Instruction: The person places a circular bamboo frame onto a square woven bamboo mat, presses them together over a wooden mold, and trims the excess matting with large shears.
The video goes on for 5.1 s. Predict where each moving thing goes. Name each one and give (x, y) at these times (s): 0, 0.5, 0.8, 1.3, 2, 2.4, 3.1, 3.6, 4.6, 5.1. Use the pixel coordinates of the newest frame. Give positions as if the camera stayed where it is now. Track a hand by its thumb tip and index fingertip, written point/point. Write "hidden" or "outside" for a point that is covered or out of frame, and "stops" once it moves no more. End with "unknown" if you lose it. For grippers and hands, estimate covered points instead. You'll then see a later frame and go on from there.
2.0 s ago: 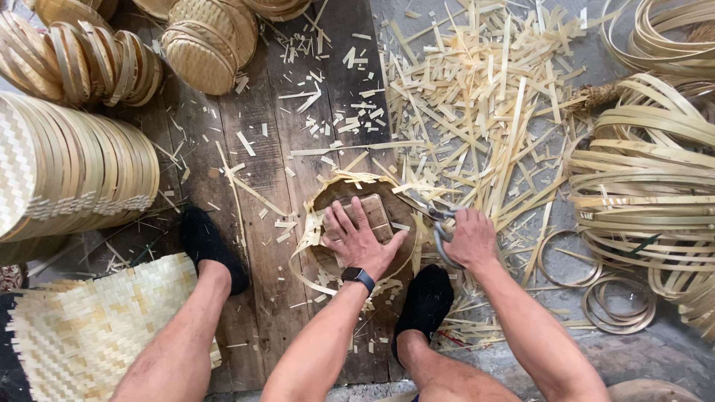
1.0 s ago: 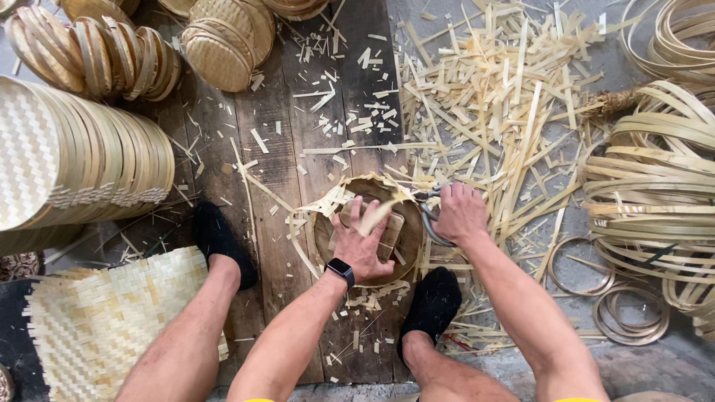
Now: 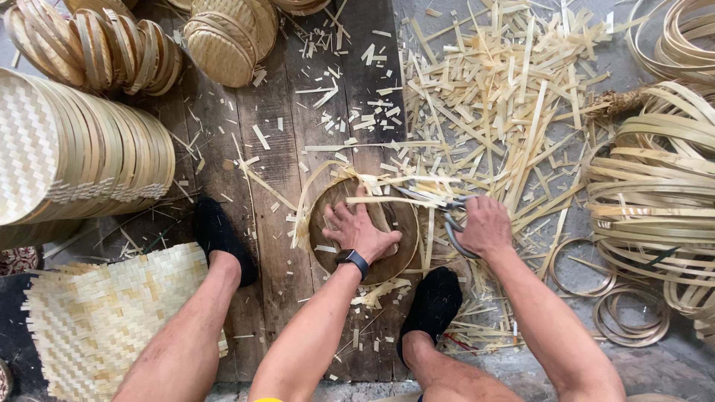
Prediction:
large metal shears: (447, 205) (434, 211) (431, 210) (440, 211) (425, 200) (435, 205) (430, 209) (424, 202) (485, 203) (485, 203)
round woven bamboo tray: (363, 230) (361, 237) (363, 236) (365, 234) (364, 233) (361, 233) (362, 238) (358, 235) (368, 247) (367, 250)
round wooden mold with block handle: (364, 229) (364, 234) (366, 233) (367, 232) (365, 231) (362, 232) (365, 238) (361, 237) (367, 252) (367, 252)
left hand: (397, 236)/(355, 196) (394, 246)/(350, 199) (394, 258)/(374, 201) (380, 270)/(391, 211) (401, 244)/(362, 200) (391, 257)/(374, 203) (374, 278)/(391, 224) (357, 283)/(390, 234) (380, 197)/(370, 194) (381, 197)/(371, 198)
right hand: (448, 220)/(471, 209) (442, 219)/(458, 216) (442, 218)/(456, 217) (447, 214)/(465, 209) (443, 211)/(453, 201) (450, 209)/(465, 208) (443, 207)/(455, 207) (444, 212)/(448, 201) (460, 197)/(446, 207) (415, 237)/(419, 237)

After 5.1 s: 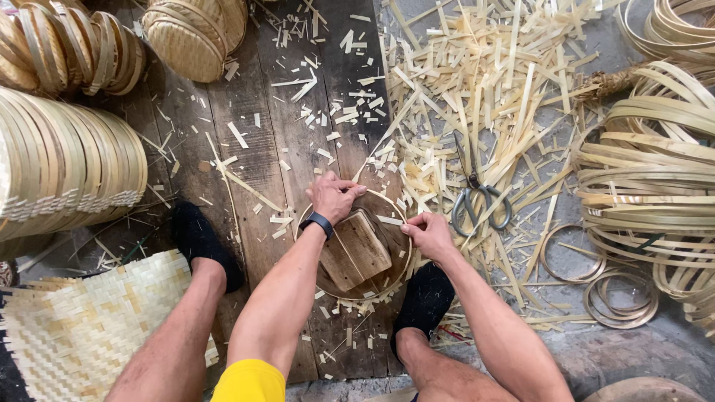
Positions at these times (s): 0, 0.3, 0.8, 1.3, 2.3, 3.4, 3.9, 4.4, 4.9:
round woven bamboo tray: (354, 243) (354, 243) (352, 243) (359, 230) (364, 200) (258, 196) (332, 229) (350, 230) (366, 207)
round wooden mold with block handle: (355, 248) (355, 248) (351, 245) (359, 231) (379, 212) (366, 213) (376, 208) stops
left hand: (365, 188)/(355, 189) (329, 182)/(310, 169) (302, 230)/(296, 227) (320, 264)/(325, 260) (333, 256)/(332, 215) (165, 182)/(190, 183) (277, 186)/(284, 187) (414, 259)/(399, 227) (368, 284)/(388, 258)
right hand: (403, 228)/(407, 227) (403, 232)/(412, 228) (401, 242)/(409, 241) (402, 257)/(399, 254) (359, 243)/(411, 188) (392, 238)/(384, 222) (417, 229)/(424, 219) (442, 198)/(469, 188) (427, 205)/(422, 199)

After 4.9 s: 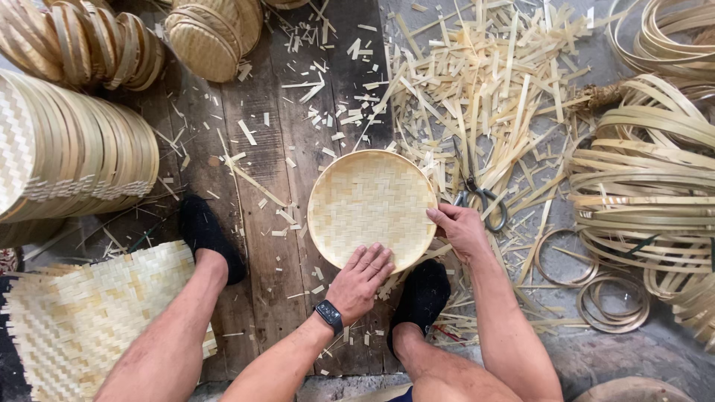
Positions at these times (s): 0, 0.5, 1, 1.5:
round woven bamboo tray: (372, 211) (375, 208) (54, 116) outside
left hand: (370, 286)/(391, 260) (359, 287)/(379, 259) (97, 205)/(117, 189) outside
right hand: (430, 212)/(425, 206) (461, 212)/(449, 213) (413, 274)/(413, 273) (414, 270)/(415, 267)

